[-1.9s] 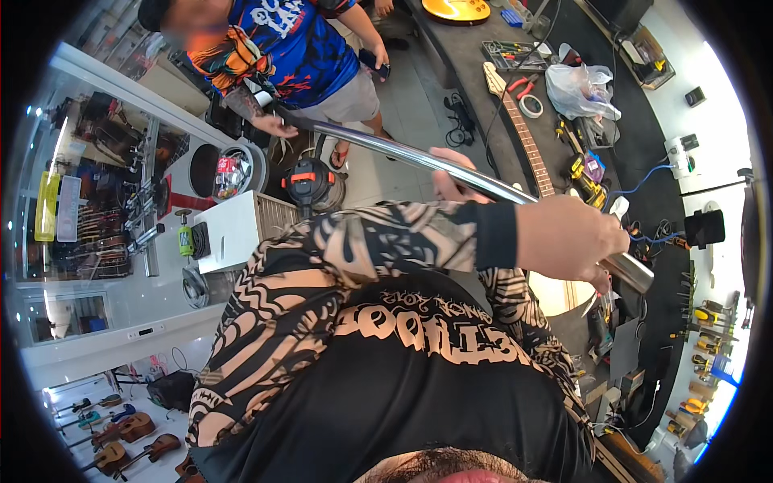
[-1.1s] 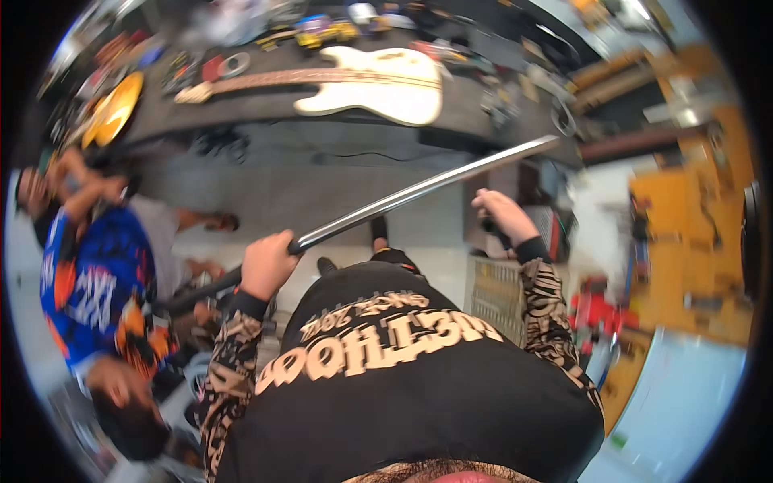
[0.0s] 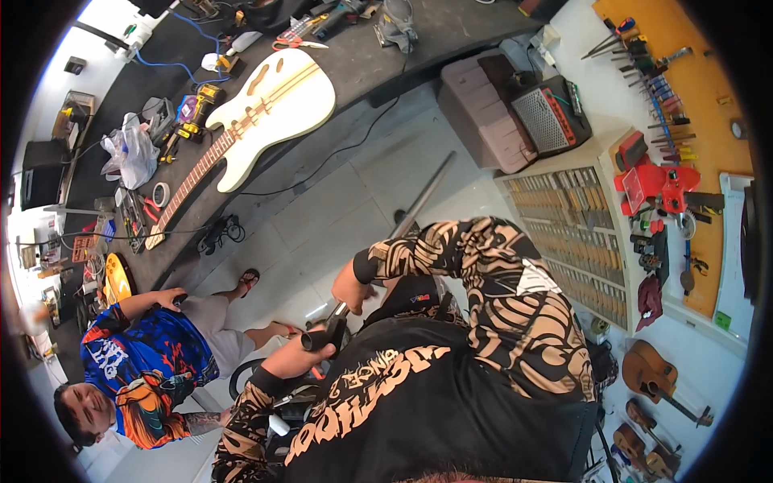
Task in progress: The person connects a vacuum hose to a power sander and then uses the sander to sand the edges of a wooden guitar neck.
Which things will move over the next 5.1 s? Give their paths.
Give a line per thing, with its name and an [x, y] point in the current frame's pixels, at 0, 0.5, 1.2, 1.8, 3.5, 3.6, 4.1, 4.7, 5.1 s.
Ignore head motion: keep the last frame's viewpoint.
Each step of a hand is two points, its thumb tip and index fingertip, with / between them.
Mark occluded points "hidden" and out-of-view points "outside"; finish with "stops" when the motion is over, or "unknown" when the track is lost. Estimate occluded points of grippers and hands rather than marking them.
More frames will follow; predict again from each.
chrome vacuum extension tube: [405, 226] [406, 187] [529, 199] [514, 123] [460, 75] stops
black vacuum hose: [245, 368] [271, 389] [296, 307] [295, 301] [203, 338] [191, 328] [198, 318] [182, 324] [212, 276]
small black vacuum nozzle: [329, 332] [291, 338] [310, 300] [306, 295] [329, 177] [322, 212] [314, 251] [402, 157] [399, 146]
left hand: [335, 347]/[331, 343] [290, 343]/[305, 348] [312, 312]/[308, 310] [310, 309]/[295, 299] [283, 233]/[278, 199] [281, 248]/[276, 213] [290, 277]/[287, 253] [263, 260]/[260, 230] [339, 184]/[348, 156]
right hand: [361, 309]/[359, 306] [365, 240]/[362, 235] [570, 225]/[558, 222] [518, 163]/[508, 151] [324, 177]/[319, 159] [326, 219]/[316, 199] [326, 256]/[321, 240] [400, 172]/[395, 166] [365, 152]/[376, 153]

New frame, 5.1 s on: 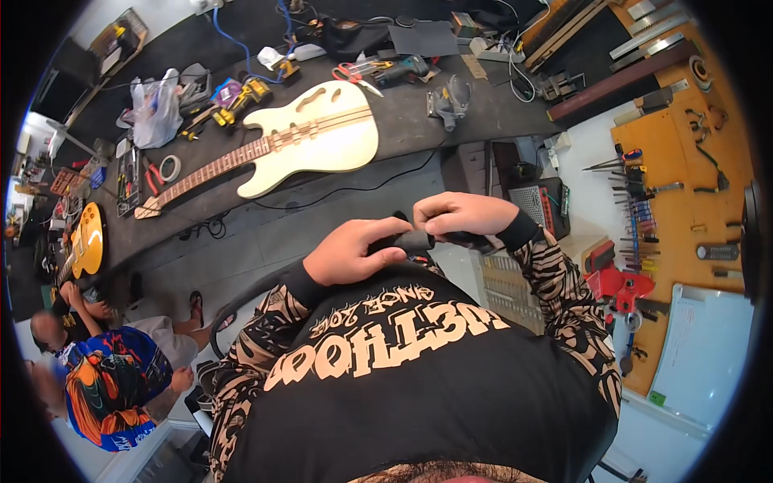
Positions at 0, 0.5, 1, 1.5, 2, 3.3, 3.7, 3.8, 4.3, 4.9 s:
black vacuum hose: [251, 293] [338, 225] [335, 244] [343, 260] [346, 246] [349, 251] [347, 252] [340, 241] [280, 253] [242, 290]
small black vacuum nozzle: [453, 238] [468, 166] [474, 127] [475, 141] [498, 106] [495, 102] [490, 99] hidden hidden hidden
left hand: [401, 254]/[408, 229] [455, 189]/[454, 180] [434, 137]/[425, 129] [439, 155]/[432, 150] [443, 154]/[437, 151] [443, 155]/[431, 145] [441, 152]/[427, 141] [441, 155]/[429, 143] [373, 233]/[359, 235] [294, 355]/[283, 362]
right hand: [427, 234]/[430, 235] [459, 185]/[462, 180] [454, 100]/[456, 125] [455, 112]/[447, 138] [458, 111]/[454, 88] [456, 112]/[457, 90] [455, 107]/[449, 88] [463, 89]/[455, 85] [442, 84]/[433, 71] [324, 268]/[321, 261]

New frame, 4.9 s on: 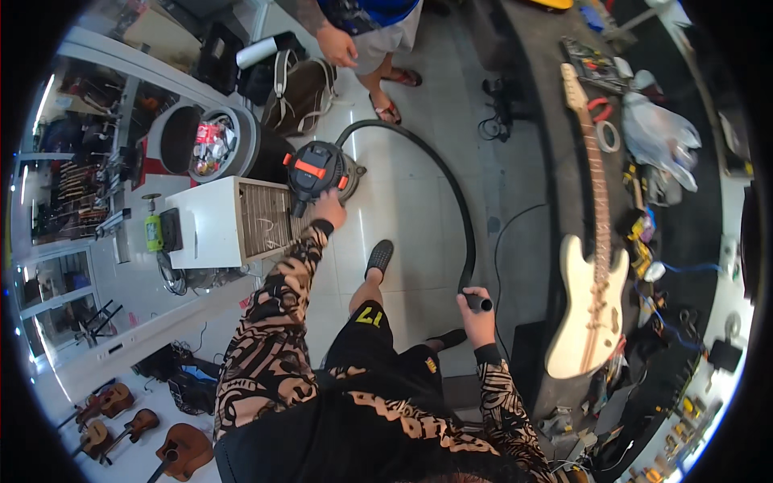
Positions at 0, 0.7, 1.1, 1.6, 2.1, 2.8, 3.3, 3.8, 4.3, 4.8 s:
black vacuum hose: [449, 179] [414, 181] [430, 214] [456, 289] [503, 361] stops
left hand: [341, 208]/[334, 189] [319, 171]/[315, 150] [431, 308]/[455, 278] [478, 412]/[488, 398] [515, 416]/[532, 401] [510, 418]/[521, 402] [511, 418]/[525, 403] [514, 418]/[525, 402] stops
right hand: [459, 296]/[466, 293] [450, 229]/[433, 236] [476, 287]/[451, 289] [525, 396]/[508, 395] [535, 410]/[533, 398] [537, 409]/[528, 399] [543, 409]/[534, 401] stops

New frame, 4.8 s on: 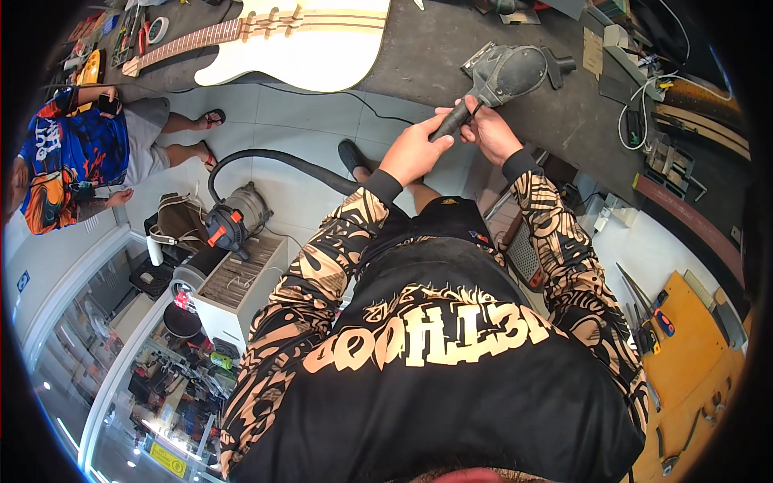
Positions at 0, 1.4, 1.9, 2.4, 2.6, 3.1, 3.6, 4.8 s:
black vacuum hose: [304, 165] [304, 162] [288, 166] stops
left hand: [449, 141]/[450, 120] [452, 139]/[450, 117] [444, 132]/[442, 111] stops
right hand: [467, 92]/[453, 106] [471, 94]/[453, 104] [505, 128]/[517, 120] stops

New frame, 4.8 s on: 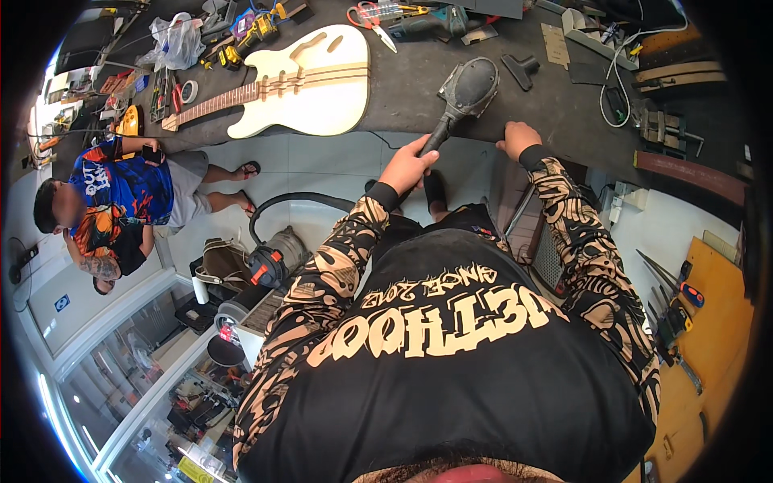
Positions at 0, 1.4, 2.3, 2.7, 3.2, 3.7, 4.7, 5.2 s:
chrome vacuum extension tube: [519, 211] [519, 211] [519, 211] [528, 185] [517, 218] [461, 287] [396, 284] [418, 297]
black vacuum hose: [308, 196] [290, 229] [373, 189] [389, 184] [372, 195] [370, 237] [220, 303] [227, 301]
left hand: [436, 155]/[434, 136] [399, 241]/[392, 232] [416, 239]/[411, 230] [400, 235]/[400, 221] [397, 243]/[398, 225] [362, 255]/[367, 223] [251, 339]/[253, 319] [278, 336]/[278, 316]
right hand: [498, 144]/[510, 133] [425, 208]/[411, 194] [488, 247]/[485, 250] [503, 215]/[511, 217] [486, 266]/[489, 273] [450, 337]/[461, 346] [448, 284]/[452, 283] [459, 294]/[465, 292]

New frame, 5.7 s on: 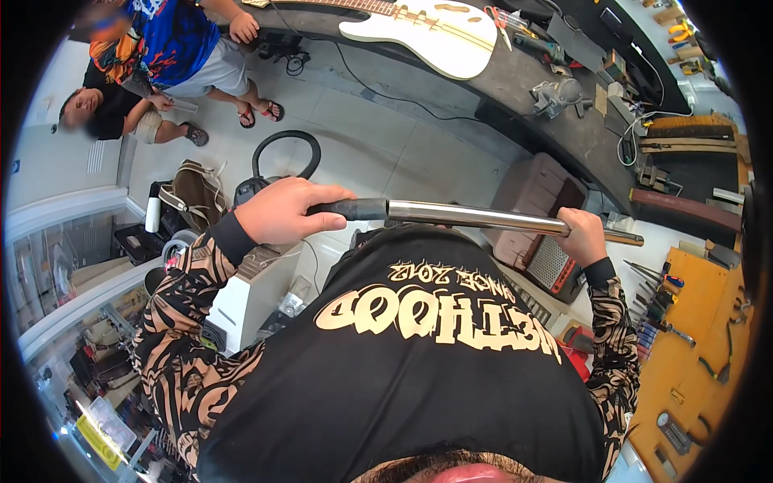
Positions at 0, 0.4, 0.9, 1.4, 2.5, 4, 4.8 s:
chrome vacuum extension tube: [507, 221] [507, 220] [499, 229] [497, 236] [578, 187] [548, 183] [571, 136]
black vacuum hose: [302, 135] [305, 135] [304, 139] [312, 142] [342, 153] [349, 155] [350, 151]
left hand: [342, 225]/[351, 201] [335, 218]/[345, 195] [334, 230]/[342, 209] [335, 235]/[343, 215] [426, 224]/[436, 200] [438, 226]/[440, 196] [518, 195]/[509, 172]
right hand: [552, 232]/[564, 225] [548, 236]/[560, 227] [542, 244]/[553, 235] [540, 247]/[550, 239] [664, 167]/[645, 173] [602, 148]/[587, 164] [628, 93]/[611, 106]

